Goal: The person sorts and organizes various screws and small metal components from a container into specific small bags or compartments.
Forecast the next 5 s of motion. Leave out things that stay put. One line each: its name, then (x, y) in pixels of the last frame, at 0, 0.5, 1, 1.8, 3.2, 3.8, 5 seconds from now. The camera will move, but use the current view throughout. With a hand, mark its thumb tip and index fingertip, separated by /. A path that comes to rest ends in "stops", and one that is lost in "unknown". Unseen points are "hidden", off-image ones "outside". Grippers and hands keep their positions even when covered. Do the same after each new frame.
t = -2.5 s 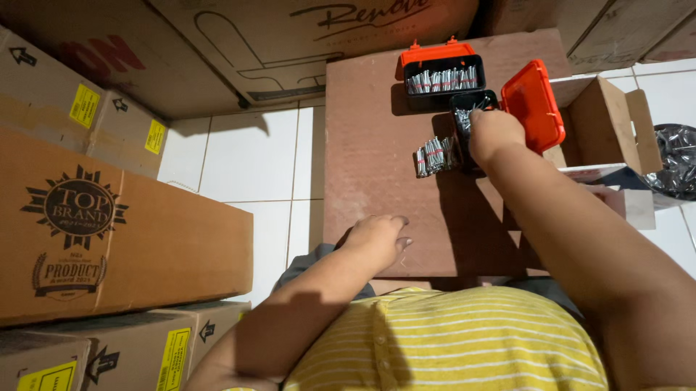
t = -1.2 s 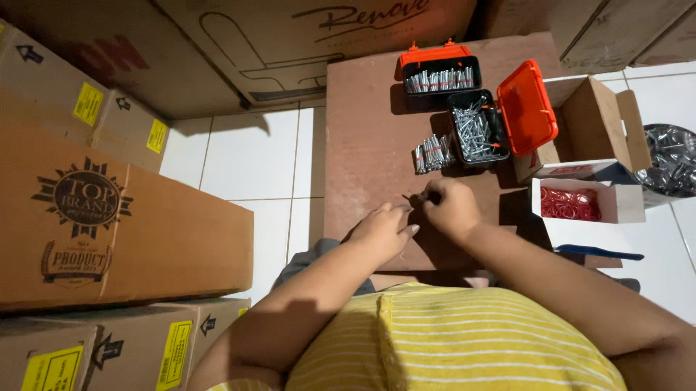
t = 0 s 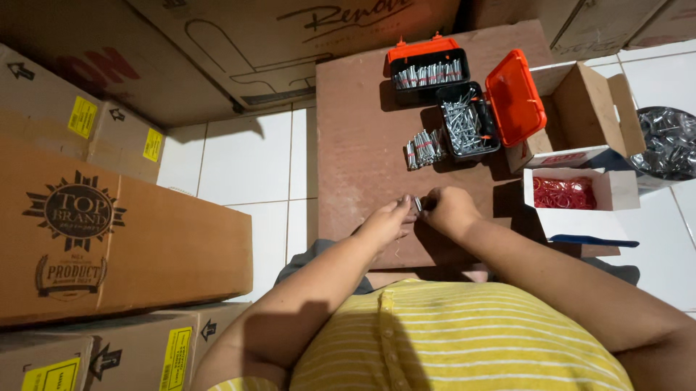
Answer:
left hand: (411, 194)/(408, 202) (406, 203)/(401, 198) (400, 209)/(398, 202) (400, 212)/(396, 204) (416, 211)/(416, 205) (397, 212)/(396, 201) (397, 212)/(398, 200)
right hand: (424, 213)/(428, 205) (457, 140)/(458, 126) (453, 124)/(445, 115) (431, 186)/(430, 181) (425, 209)/(428, 198) (472, 135)/(470, 126) (468, 120)/(472, 127)

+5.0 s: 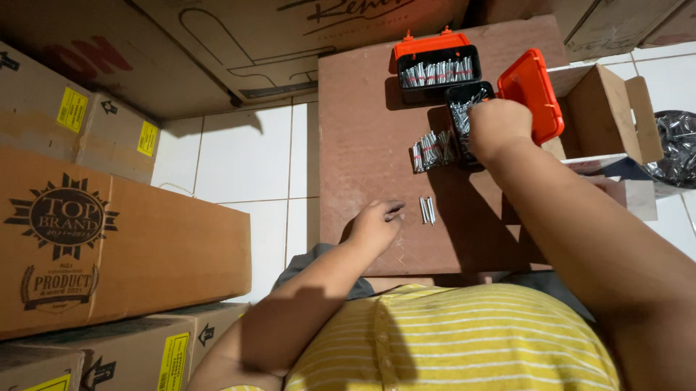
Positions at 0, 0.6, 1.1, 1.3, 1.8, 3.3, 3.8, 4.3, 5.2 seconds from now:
left hand: (403, 218)/(404, 205) (401, 221)/(394, 207) (402, 223)/(401, 214) (401, 225)/(406, 218) (412, 231)/(413, 224) (404, 227)/(408, 218) stops
right hand: (483, 124)/(486, 131) (410, 207)/(399, 207) (415, 197)/(406, 199) (425, 193)/(416, 200) (422, 200)/(411, 204) (480, 145)/(470, 143) (475, 124)/(473, 112) (479, 143)/(477, 139) (450, 159)/(453, 143)

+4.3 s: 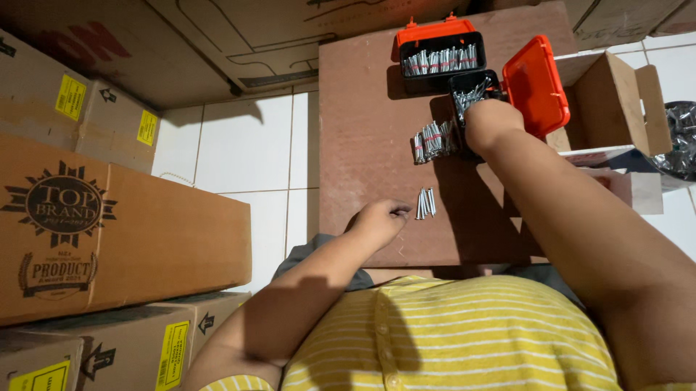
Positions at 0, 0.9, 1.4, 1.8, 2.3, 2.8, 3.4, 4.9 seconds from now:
left hand: (405, 218)/(410, 209) (405, 218)/(409, 208) (418, 212)/(421, 200) (420, 214)/(423, 200) (418, 212)/(420, 200) (412, 212)/(416, 199) (410, 211)/(414, 198) (428, 211)/(421, 202)
right hand: (484, 134)/(482, 129) (454, 149)/(457, 133) (438, 205)/(441, 183) (442, 203)/(442, 186) (451, 165)/(451, 153) (474, 114)/(459, 107) (476, 111)/(476, 104) (430, 209)/(436, 201)

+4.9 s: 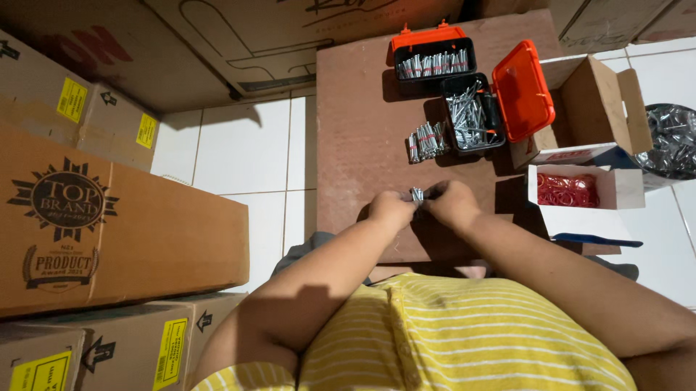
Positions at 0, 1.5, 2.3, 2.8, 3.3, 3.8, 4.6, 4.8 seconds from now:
bunch of silver screws: (418, 198) (402, 185) (401, 212) (403, 218) (405, 213) (409, 221) (412, 203) (409, 203)
left hand: (420, 205)/(413, 197) (406, 179)/(415, 181) (407, 203)/(405, 204) (411, 214)/(407, 215) (410, 219)/(406, 220) (407, 235)/(416, 230) (413, 217)/(403, 214) (413, 215)/(404, 215)
right hand: (422, 204)/(427, 197) (410, 190)/(410, 184) (403, 241)/(398, 188) (401, 252)/(393, 192) (399, 234)/(389, 204) (407, 228)/(400, 218) (405, 209)/(404, 195) (402, 201)/(403, 190)

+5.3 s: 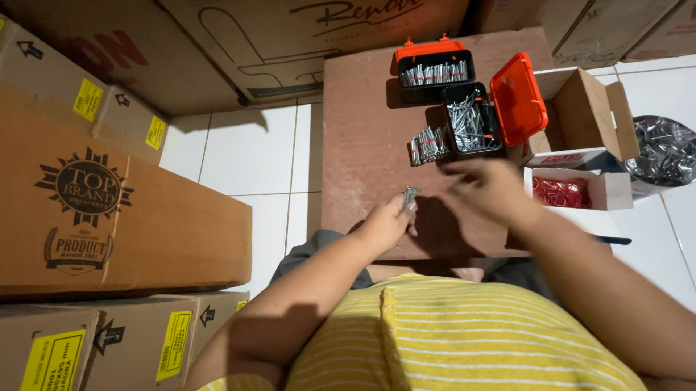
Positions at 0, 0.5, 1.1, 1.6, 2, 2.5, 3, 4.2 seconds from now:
bunch of silver screws: (409, 199) (407, 198) (407, 201) (426, 207) (420, 205) (418, 204) (426, 210) (392, 192)
red rubber band: hidden hidden hidden (452, 201) (433, 209) (427, 205) (427, 212) hidden
left hand: (415, 210)/(415, 209) (412, 204)/(412, 211) (411, 208)/(412, 213) (436, 215)/(435, 221) (426, 212)/(422, 224) (424, 215)/(419, 216) (421, 224)/(419, 217) (393, 195)/(392, 187)
right hand: (447, 191)/(443, 170) (545, 191)/(560, 193) (538, 174)/(558, 179) (469, 200)/(463, 196) (444, 202)/(442, 208) (436, 204)/(431, 186) (423, 224)/(420, 200) (468, 194)/(439, 180)

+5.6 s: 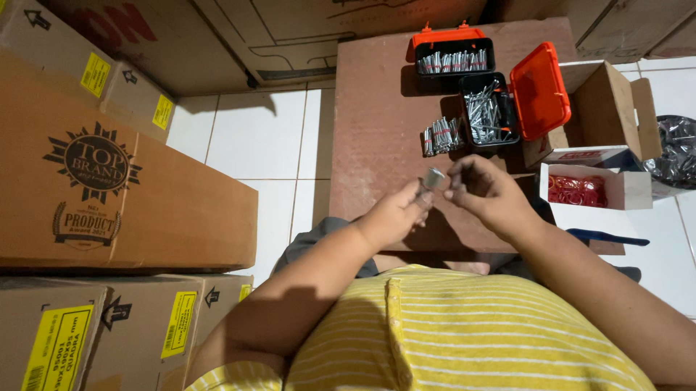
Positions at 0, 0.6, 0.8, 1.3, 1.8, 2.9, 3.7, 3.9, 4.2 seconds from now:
bunch of silver screws: (430, 182) (430, 182) (433, 188) (433, 186) (418, 174) (439, 190) (430, 177) (436, 189) (441, 196)
red rubber band: (437, 190) (427, 189) (432, 193) (438, 193) (417, 179) (438, 192) (426, 183) hidden hidden
left hand: (429, 195)/(432, 203) (433, 191)/(429, 203) (437, 197)/(426, 196) (431, 197)/(428, 211) (422, 182)/(423, 191) (431, 203)/(432, 210) (432, 187)/(429, 201) (424, 202)/(427, 195) (425, 208)/(422, 204)
right hand: (446, 194)/(447, 178) (470, 186)/(453, 161) (447, 199)/(438, 172) (454, 193)/(454, 188) (453, 210)/(455, 222) (450, 203)/(449, 184) (482, 173)/(479, 181) (459, 198)/(445, 167) (440, 211)/(442, 184)

